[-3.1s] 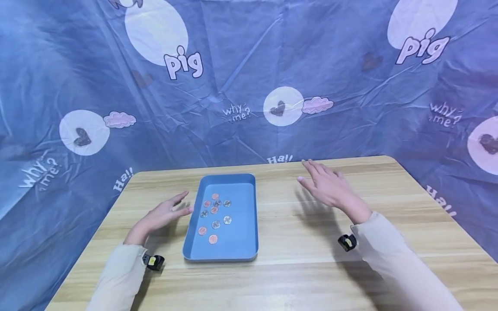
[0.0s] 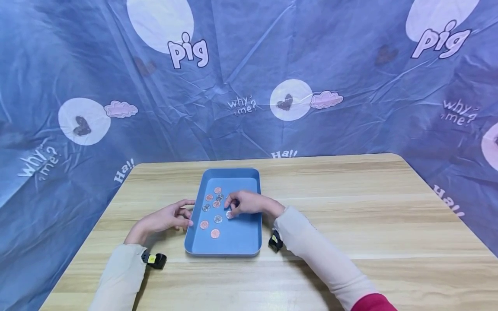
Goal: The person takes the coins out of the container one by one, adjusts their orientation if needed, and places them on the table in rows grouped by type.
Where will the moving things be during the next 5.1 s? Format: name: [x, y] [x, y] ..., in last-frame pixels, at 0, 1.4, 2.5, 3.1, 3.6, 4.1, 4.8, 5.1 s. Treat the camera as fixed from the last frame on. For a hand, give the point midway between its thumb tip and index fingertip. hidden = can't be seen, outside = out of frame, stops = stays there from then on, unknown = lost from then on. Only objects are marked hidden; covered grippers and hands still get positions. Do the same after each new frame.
silver coin: [230, 214] [230, 216] [230, 215] [228, 210] [229, 198] [239, 183] [268, 169] [274, 171]
right hand: [232, 215] [233, 219] [233, 217] [231, 212] [232, 198] [243, 183] [271, 167] [279, 169]

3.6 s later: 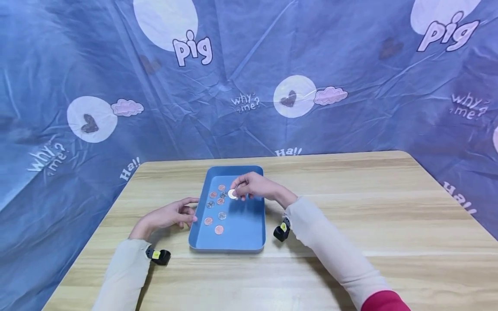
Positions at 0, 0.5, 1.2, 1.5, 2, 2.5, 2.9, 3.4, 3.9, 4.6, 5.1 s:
silver coin: [233, 194] [243, 179] [272, 165] [278, 167] [283, 175] [281, 183] [282, 186] stops
right hand: [236, 194] [247, 179] [275, 163] [283, 165] [287, 175] [286, 184] [289, 187] [287, 187] [287, 189] [283, 175] [266, 170]

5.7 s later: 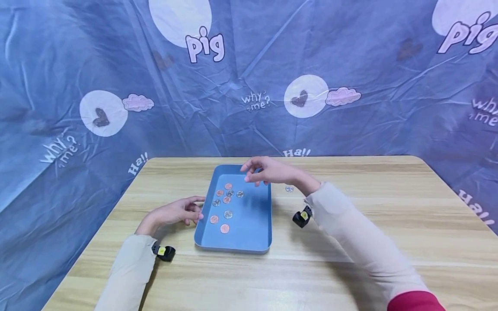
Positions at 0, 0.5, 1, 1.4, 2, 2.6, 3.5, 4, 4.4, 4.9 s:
right hand: [248, 177] [228, 198] [229, 208] [228, 213] [231, 217] [231, 218] [234, 220] [233, 220] [233, 218] [231, 214]

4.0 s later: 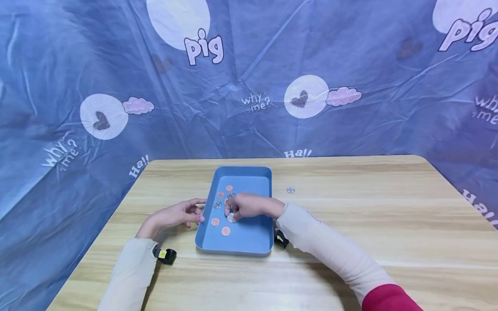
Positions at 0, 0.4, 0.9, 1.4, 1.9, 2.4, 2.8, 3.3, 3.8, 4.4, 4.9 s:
silver coin: [231, 218] [232, 216] [229, 212] [229, 206] [236, 195] [252, 184] [270, 178] [288, 181] [302, 178] [301, 183] [301, 186]
right hand: [234, 221] [234, 220] [231, 215] [232, 207] [237, 195] [255, 185] [271, 179] [292, 182] [307, 179] [307, 185] [306, 188]

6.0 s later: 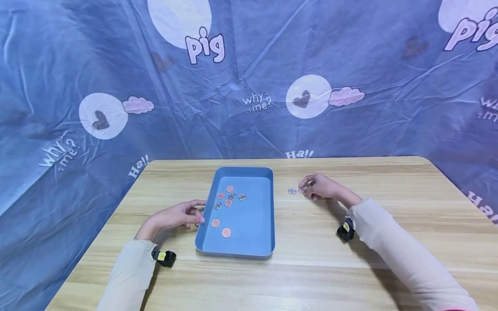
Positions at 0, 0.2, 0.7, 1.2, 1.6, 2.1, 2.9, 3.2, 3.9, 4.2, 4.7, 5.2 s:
right hand: [308, 193] [308, 193] [309, 189] [297, 184] [278, 186] [252, 199] [226, 225] [225, 230] [226, 235] [227, 237] [229, 240] [231, 240]

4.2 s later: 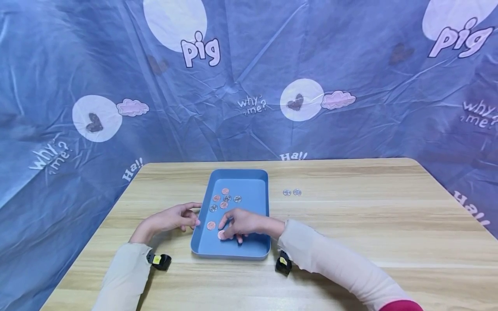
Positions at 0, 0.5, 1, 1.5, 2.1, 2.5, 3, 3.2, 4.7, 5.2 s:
copper coin: [222, 235] [222, 235] [224, 236] [224, 235] [223, 233] [229, 220] [249, 204] [257, 200] [291, 208] [292, 210]
right hand: [223, 238] [225, 241] [227, 241] [227, 239] [226, 236] [231, 221] [251, 205] [259, 201] [296, 209] [297, 212]

